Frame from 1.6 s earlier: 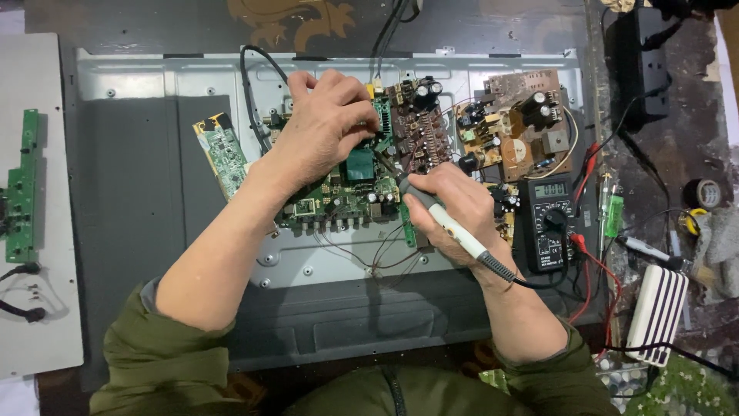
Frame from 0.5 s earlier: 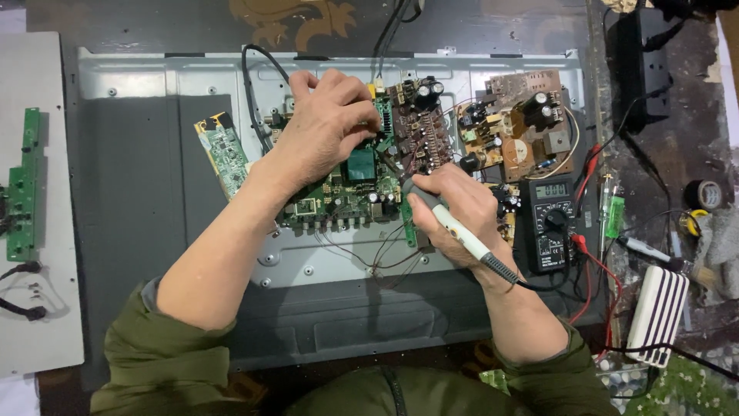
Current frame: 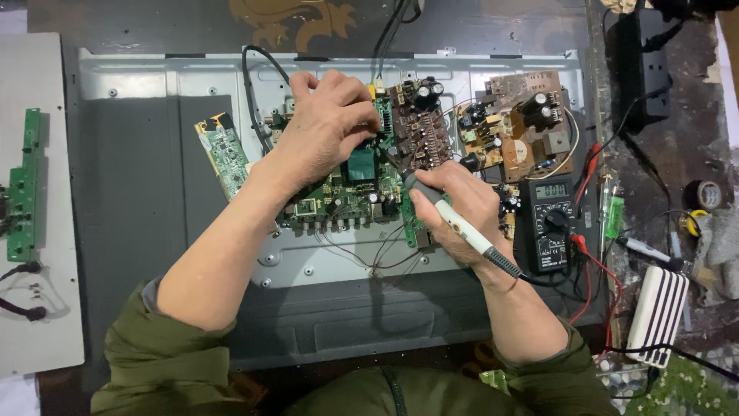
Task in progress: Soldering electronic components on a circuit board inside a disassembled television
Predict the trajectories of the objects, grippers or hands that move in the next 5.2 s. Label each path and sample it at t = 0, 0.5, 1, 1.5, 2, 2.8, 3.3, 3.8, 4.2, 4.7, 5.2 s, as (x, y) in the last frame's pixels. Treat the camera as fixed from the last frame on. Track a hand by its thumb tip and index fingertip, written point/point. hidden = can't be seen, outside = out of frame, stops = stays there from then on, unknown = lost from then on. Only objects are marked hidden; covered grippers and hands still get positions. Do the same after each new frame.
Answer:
white and grey soldering iron: (449, 213) (449, 215) (450, 216) (447, 216) (447, 213) (448, 215) (451, 215) (465, 204) (441, 220) (450, 219) (446, 213)
right hand: (414, 192)/(418, 177) (414, 193)/(418, 180) (414, 193)/(418, 182) (413, 193)/(416, 181) (411, 192)/(414, 176) (412, 194)/(416, 179) (415, 191)/(421, 177) (424, 180)/(426, 171) (405, 195)/(409, 186) (414, 197)/(418, 182) (412, 192)/(415, 176)

